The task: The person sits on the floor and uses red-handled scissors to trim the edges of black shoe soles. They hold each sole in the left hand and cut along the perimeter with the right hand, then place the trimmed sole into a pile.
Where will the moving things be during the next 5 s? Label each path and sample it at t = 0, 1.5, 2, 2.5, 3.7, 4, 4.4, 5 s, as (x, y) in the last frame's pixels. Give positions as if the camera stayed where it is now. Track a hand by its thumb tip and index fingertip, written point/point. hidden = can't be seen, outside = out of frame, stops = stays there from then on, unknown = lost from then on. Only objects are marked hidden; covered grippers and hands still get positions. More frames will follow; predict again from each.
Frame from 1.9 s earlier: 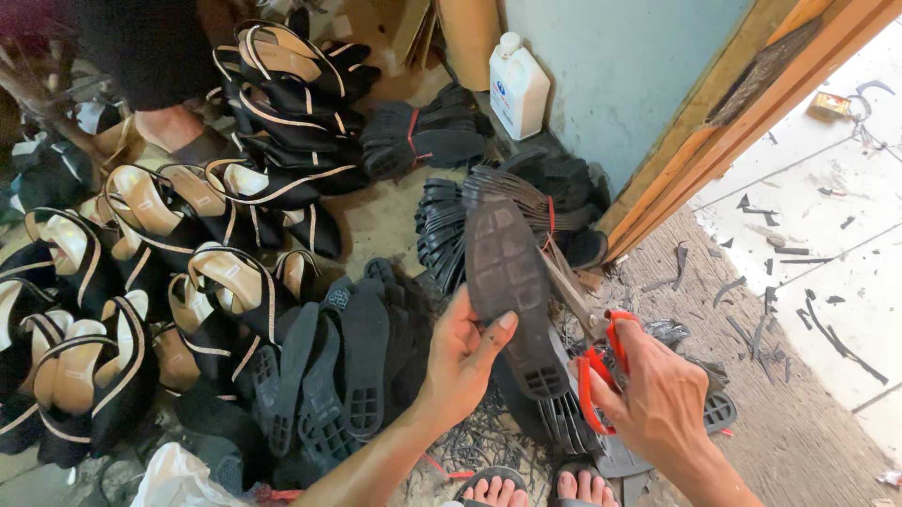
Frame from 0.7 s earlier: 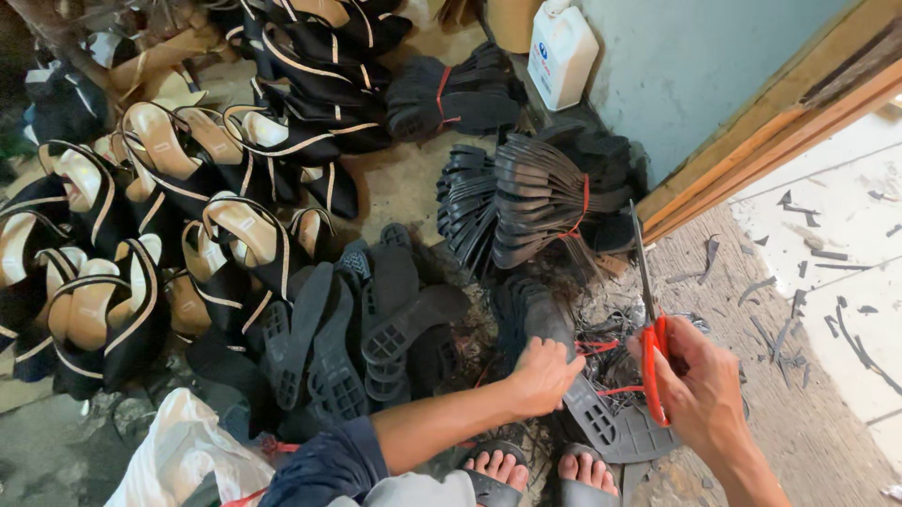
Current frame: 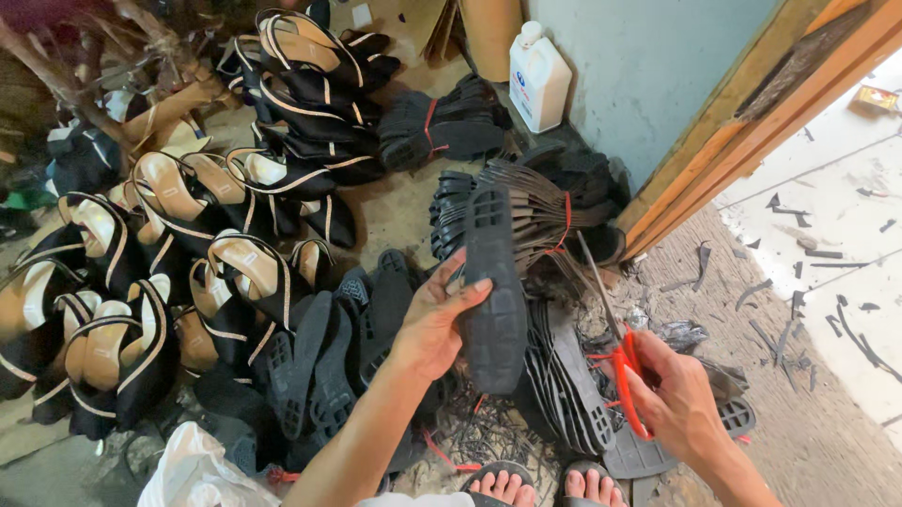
red-handled scissors: (620, 345) (586, 364) (592, 357) (586, 357) (605, 352) (615, 353) (615, 362) (612, 370)
black rubber shoe sole: (493, 289) (488, 299) (504, 308) (521, 325) (504, 357) (487, 353) (478, 354) (471, 361)
left hand: (480, 290)/(469, 258) (492, 309)/(459, 255) (507, 314)/(476, 266) (506, 308)/(492, 279) (517, 319)/(516, 274) (511, 321)/(514, 274) (514, 340)/(530, 293) (503, 357)/(532, 321)
right hand: (619, 366)/(632, 363) (580, 398)/(605, 358) (590, 391)/(613, 349) (585, 391)/(611, 349) (604, 389)/(632, 348) (615, 396)/(643, 348) (613, 404)/(641, 357) (619, 417)/(642, 370)

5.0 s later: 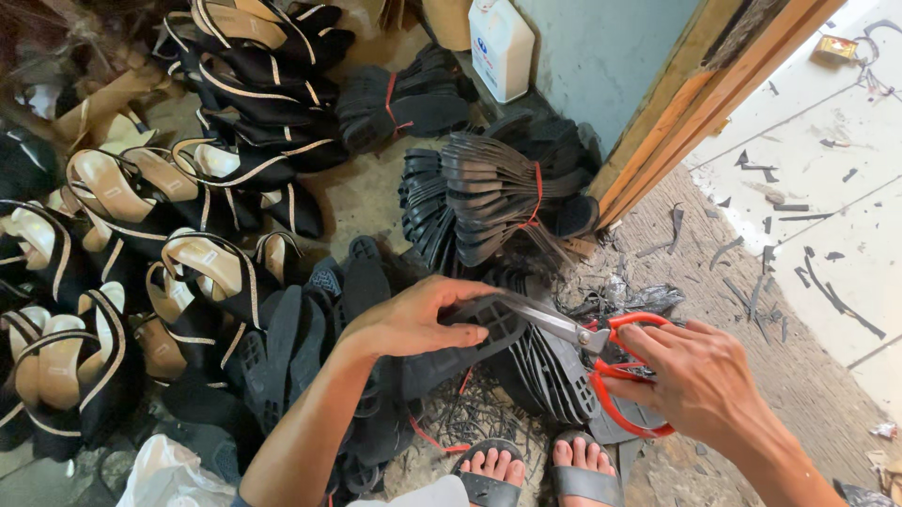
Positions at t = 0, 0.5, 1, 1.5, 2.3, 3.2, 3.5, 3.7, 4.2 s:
red-handled scissors: (593, 341) (613, 326) (612, 326) (578, 323) (571, 328) (576, 331) (576, 340) stops
black rubber shoe sole: (451, 345) (445, 343) (440, 271) (431, 289) (436, 255) (458, 253) (441, 257) (445, 256) (437, 252)
left hand: (483, 338)/(510, 299) (475, 328)/(486, 299) (468, 285)/(450, 243) (496, 299)/(469, 260) (484, 291)/(454, 250) (504, 317)/(474, 260) (445, 272)/(436, 248) (454, 277)/(438, 250) (458, 279)/(432, 245)
right hand: (602, 386)/(622, 338) (614, 368)/(638, 328) (611, 352)/(630, 340) (574, 365)/(609, 315) (573, 368)/(601, 327) (575, 371)/(600, 330) (585, 381)/(600, 329) stops

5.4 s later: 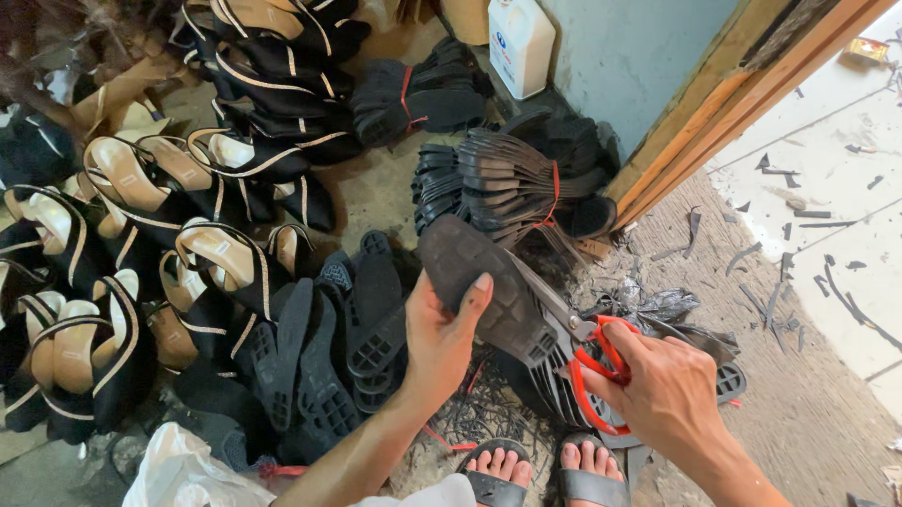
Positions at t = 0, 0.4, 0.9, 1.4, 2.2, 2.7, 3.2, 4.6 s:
red-handled scissors: (581, 332) (579, 330) (582, 330) (586, 324) (603, 327) (600, 339) (600, 340) (626, 328)
black rubber shoe sole: (488, 289) (501, 306) (509, 321) (519, 326) (489, 336) (472, 359) (461, 364) (452, 256)
left hand: (485, 282)/(478, 266) (499, 291)/(489, 261) (516, 303)/(505, 265) (526, 319)/(517, 281) (505, 326)/(506, 265) (492, 359)/(513, 293) (487, 368)/(516, 298) (514, 316)/(494, 252)
right hand: (578, 371)/(605, 327) (576, 372)/(606, 323) (575, 375)/(605, 327) (578, 363)/(612, 326) (603, 370)/(633, 324) (600, 385)/(628, 327) (607, 387)/(632, 330) (615, 360)/(645, 345)

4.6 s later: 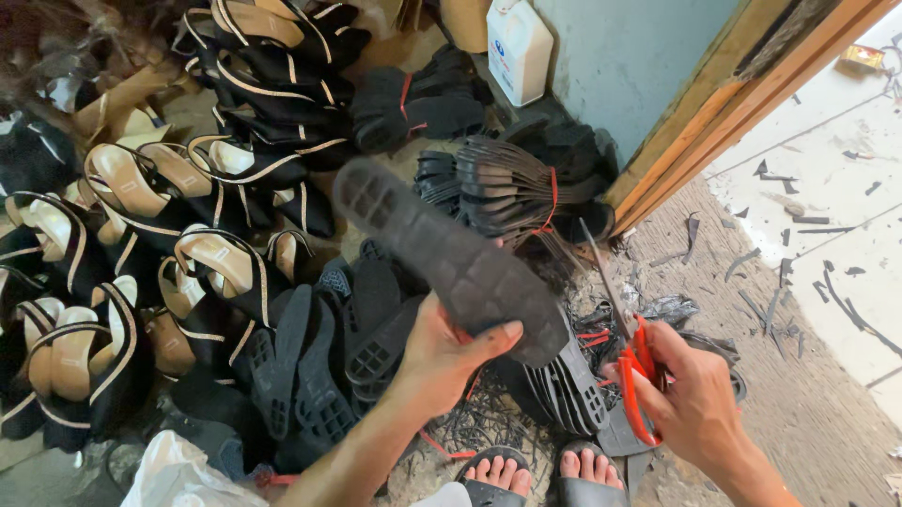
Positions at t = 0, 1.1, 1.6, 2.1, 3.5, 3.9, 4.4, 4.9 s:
red-handled scissors: (626, 335) (592, 340) (592, 344) (592, 345) (641, 375) (611, 378) (621, 368) (628, 359)
black rubber shoe sole: (451, 263) (450, 284) (460, 284) (469, 289) (556, 354) (557, 341) (561, 350) (542, 350)
left hand: (512, 323)/(493, 259) (497, 316)/(455, 235) (504, 319)/(445, 233) (498, 312)/(475, 241) (551, 346)/(528, 300) (557, 354)/(534, 309) (557, 351)/(544, 320) (541, 354)/(541, 312)
right hand: (615, 367)/(645, 352) (586, 381)/(623, 336) (590, 391)/(620, 346) (593, 389)/(619, 341) (628, 402)/(655, 400) (602, 414)/(634, 390) (608, 402)/(643, 378) (627, 398)/(656, 364)

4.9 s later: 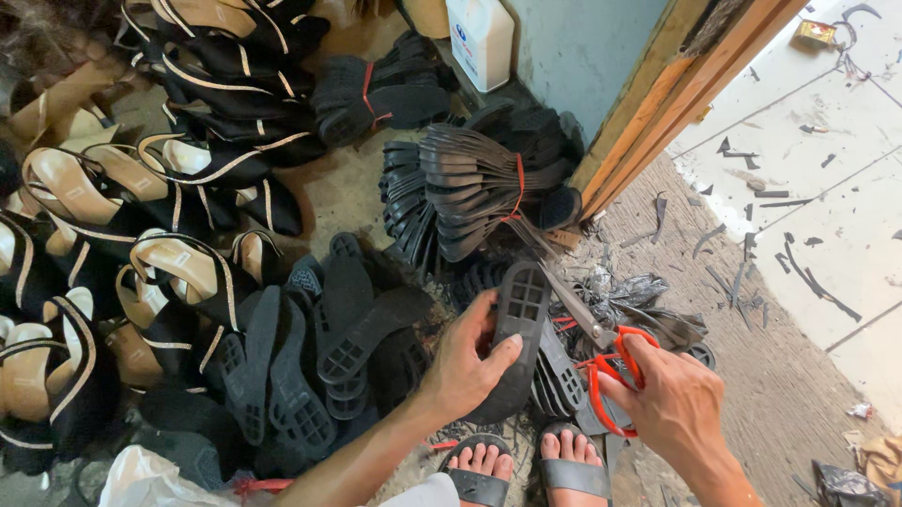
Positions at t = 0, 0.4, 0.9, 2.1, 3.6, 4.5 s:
red-handled scissors: (602, 339) (593, 333) (582, 329) (585, 351) stops
black rubber shoe sole: (513, 338) (385, 336) (363, 342) stops
black rubber shoe sole: (555, 363) (555, 363) (555, 363) (446, 284) (462, 294) (456, 290)
left hand: (516, 341)/(514, 300) (391, 314)/(383, 261) (524, 407)/(536, 394) (478, 298)/(445, 264) (487, 310)/(463, 265) (485, 306)/(455, 267)
right hand: (603, 378)/(628, 342) (576, 366)/(610, 359) (578, 354)/(595, 338) (582, 388)/(607, 339) (579, 382)/(604, 341) (576, 388)/(601, 349)

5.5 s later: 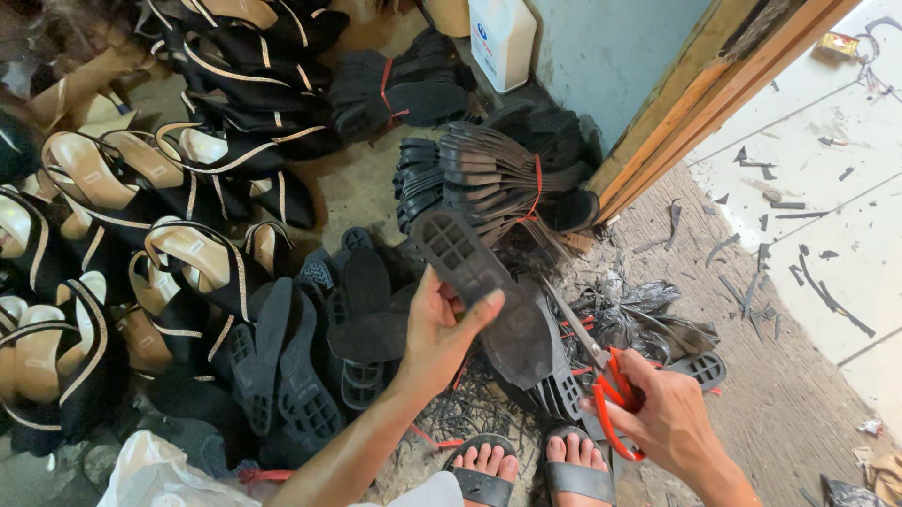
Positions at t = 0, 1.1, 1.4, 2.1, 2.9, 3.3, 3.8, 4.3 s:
red-handled scissors: (600, 361) (578, 349) (581, 347) (590, 338) (586, 356) (612, 348) (599, 346) (563, 351)
black rubber shoe sole: (486, 296) (518, 332) (518, 335) (488, 349) (445, 364) (443, 358) (432, 286) (425, 326)
left hand: (491, 297)/(475, 260) (504, 310)/(501, 287) (509, 316)/(507, 295) (509, 328)/(514, 307) (475, 354)/(500, 330) (477, 339)/(488, 320) (463, 290)/(441, 252) (497, 311)/(451, 279)
right hand: (586, 400)/(618, 369) (571, 387)/(603, 350) (578, 382)/(605, 349) (587, 378)/(615, 341) (595, 396)/(610, 351) (618, 384)/(637, 348) (597, 374)/(618, 364) (552, 389)/(586, 356)

